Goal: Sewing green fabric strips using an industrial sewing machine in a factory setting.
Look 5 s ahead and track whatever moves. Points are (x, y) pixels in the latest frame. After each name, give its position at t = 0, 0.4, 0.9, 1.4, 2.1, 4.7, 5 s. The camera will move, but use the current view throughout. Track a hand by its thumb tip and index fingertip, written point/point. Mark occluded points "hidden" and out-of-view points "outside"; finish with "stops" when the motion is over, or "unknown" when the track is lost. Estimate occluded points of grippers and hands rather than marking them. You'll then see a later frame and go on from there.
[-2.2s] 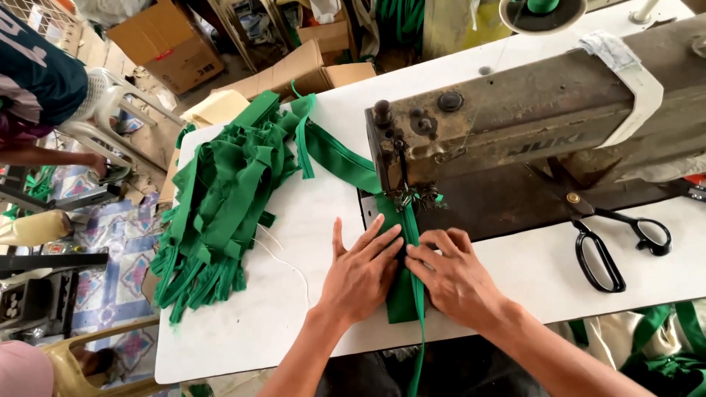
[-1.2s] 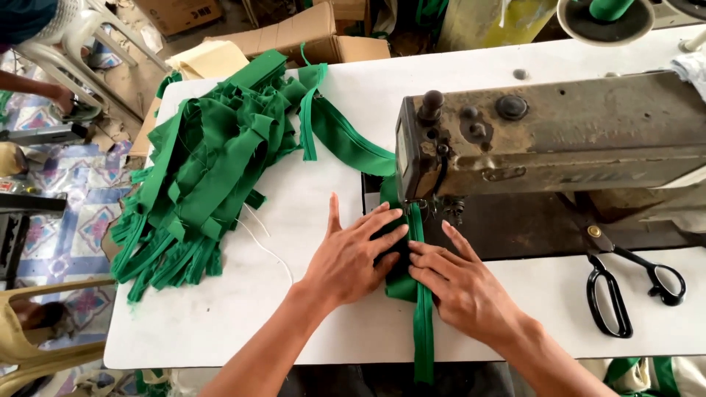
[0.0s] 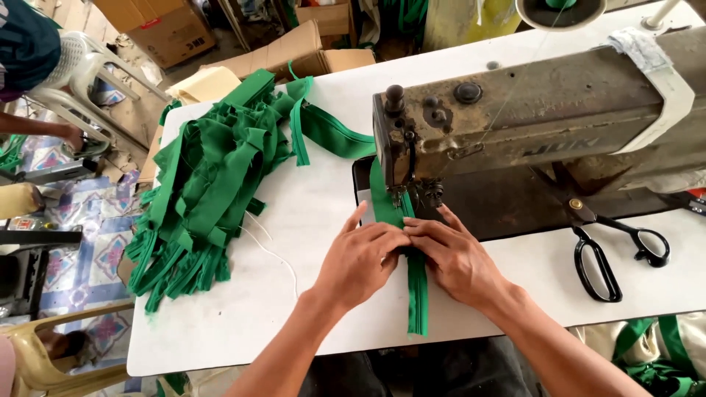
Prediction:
green fabric strip with zipper: (395, 212) (397, 211) (397, 216) (392, 203) (383, 187) (355, 187) (354, 192)
left hand: (395, 248)/(407, 242) (405, 255)/(409, 252) (396, 274)/(406, 255) (397, 253)/(402, 232) (385, 248)/(398, 225) (390, 252)/(387, 209) (388, 261)/(393, 218)
right hand: (421, 244)/(409, 243) (422, 254)/(410, 244) (421, 282)/(406, 259) (414, 259)/(402, 237) (413, 253)/(406, 243) (593, 236)/(605, 218) (603, 244)/(622, 218)

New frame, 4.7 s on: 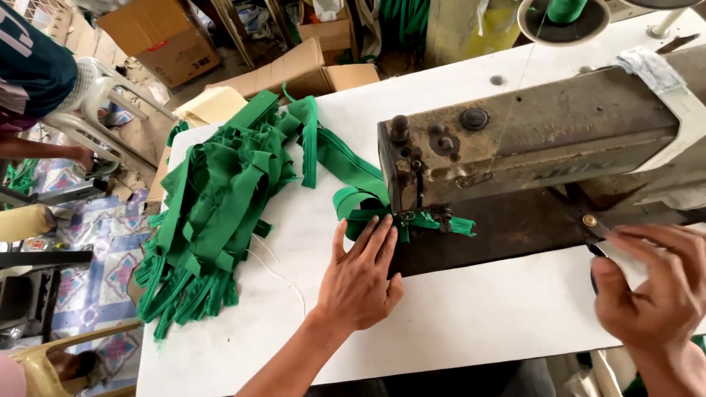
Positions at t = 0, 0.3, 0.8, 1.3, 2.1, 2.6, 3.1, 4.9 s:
left hand: (400, 273)/(395, 228) (398, 282)/(402, 236) (393, 283)/(402, 238) (408, 280)/(407, 237) (404, 273)/(404, 234) (400, 268)/(396, 230) (400, 262)/(394, 228) (198, 196)/(202, 192)
right hand: (612, 253)/(624, 234) (623, 260)/(642, 233) (627, 243)/(682, 199) (624, 243)/(680, 198) (624, 245)/(681, 200) (623, 248)/(679, 202) (618, 248)/(662, 215) (430, 377)/(419, 360)

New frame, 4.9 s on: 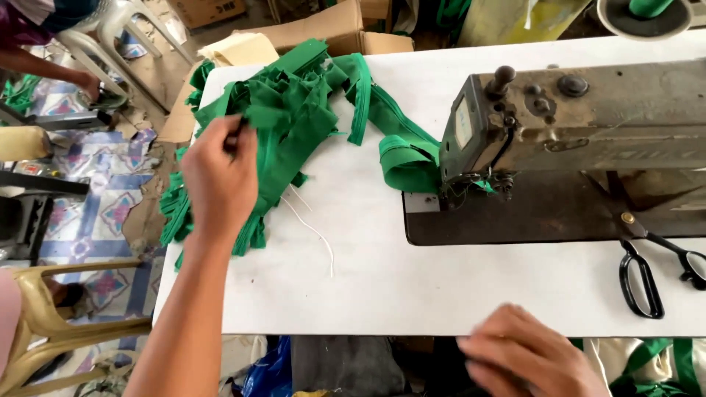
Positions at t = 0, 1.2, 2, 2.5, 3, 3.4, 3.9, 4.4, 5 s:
green fabric strip with zipper: (263, 119) (419, 307) (428, 318) (415, 353) (431, 349) (425, 344) (438, 339) (444, 327) (454, 314)
left hand: (252, 135)/(255, 133) (405, 311)/(418, 284) (430, 316)/(430, 300) (400, 342)/(403, 346) (425, 322)/(414, 307) (412, 311)/(412, 304) (442, 324)/(441, 316) (457, 328)/(448, 301) (456, 327)/(441, 336)
right hand: (463, 347)/(455, 329) (421, 325)/(430, 289) (421, 323)/(422, 300) (427, 354)/(434, 381) (438, 334)/(437, 335) (447, 334)/(448, 326) (455, 328)/(444, 315) (460, 318)/(454, 314) (471, 322)/(473, 306)

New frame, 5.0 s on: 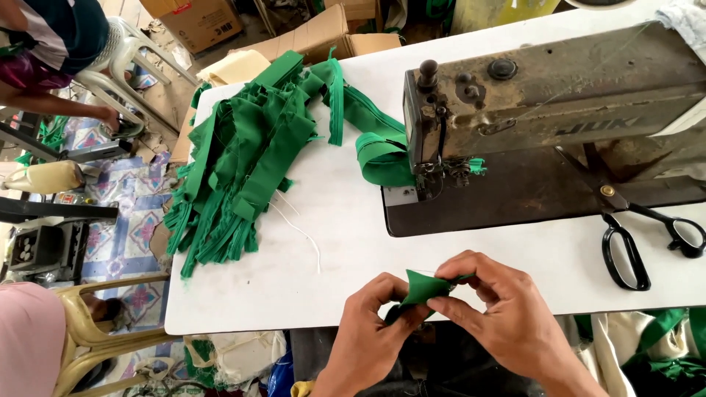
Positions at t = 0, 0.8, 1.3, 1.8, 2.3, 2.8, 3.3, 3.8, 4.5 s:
green fabric strip with zipper: (421, 292) (435, 313) (406, 272) (389, 241) (344, 250) (362, 235) (362, 234) (364, 232) (359, 236)
left hand: (424, 305)/(408, 314) (426, 318)/(423, 309) (384, 299)/(346, 300) (360, 270)/(352, 250) (403, 231)/(405, 215) (396, 212)/(416, 208) (409, 223)/(427, 211) (410, 228)/(424, 217) (406, 232)/(418, 221)
right hand: (437, 299)/(439, 283) (455, 305)/(447, 304) (462, 258)/(465, 243) (431, 219)/(435, 217) (419, 219)/(433, 211) (428, 247)/(427, 229) (426, 260)/(429, 233) (442, 223)/(444, 201) (426, 209)/(434, 197)

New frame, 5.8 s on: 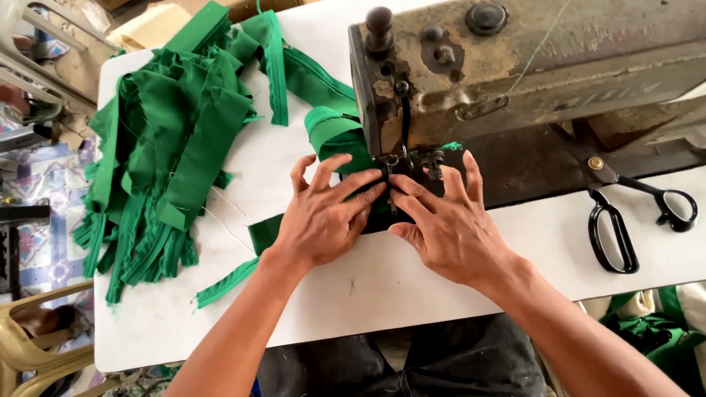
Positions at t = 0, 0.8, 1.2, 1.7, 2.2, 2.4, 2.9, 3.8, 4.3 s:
green fabric strip with zipper: (314, 221) (312, 216) (313, 214) (309, 208) (307, 200) (304, 198) (297, 202) (300, 204) (301, 209)
left hand: (363, 205)/(381, 190) (363, 196)/(380, 182) (362, 196)/(378, 181) (370, 207)/(374, 185) (363, 180)/(355, 188) (368, 175)/(357, 188) (355, 213)/(371, 192) (362, 220)/(372, 176) (363, 223)/(375, 175)

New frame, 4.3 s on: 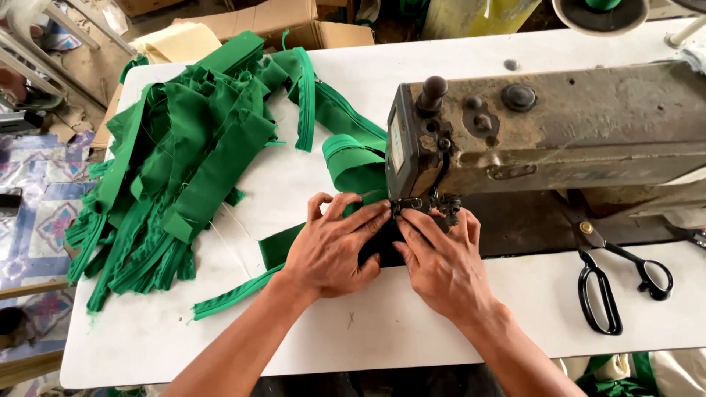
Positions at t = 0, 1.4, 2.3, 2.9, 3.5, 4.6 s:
green fabric strip with zipper: (314, 236) (337, 226) (401, 278) (396, 294) (400, 280) (401, 271)
left hand: (372, 258)/(388, 213) (279, 264)/(279, 257) (413, 371)/(410, 388) (375, 255)/(393, 228) (376, 245)/(393, 209) (388, 277)/(403, 260)
right hand: (395, 241)/(399, 223) (564, 319)/(576, 309) (415, 281)/(404, 275) (423, 287)/(399, 273) (416, 267)/(409, 265) (423, 340)/(408, 330)

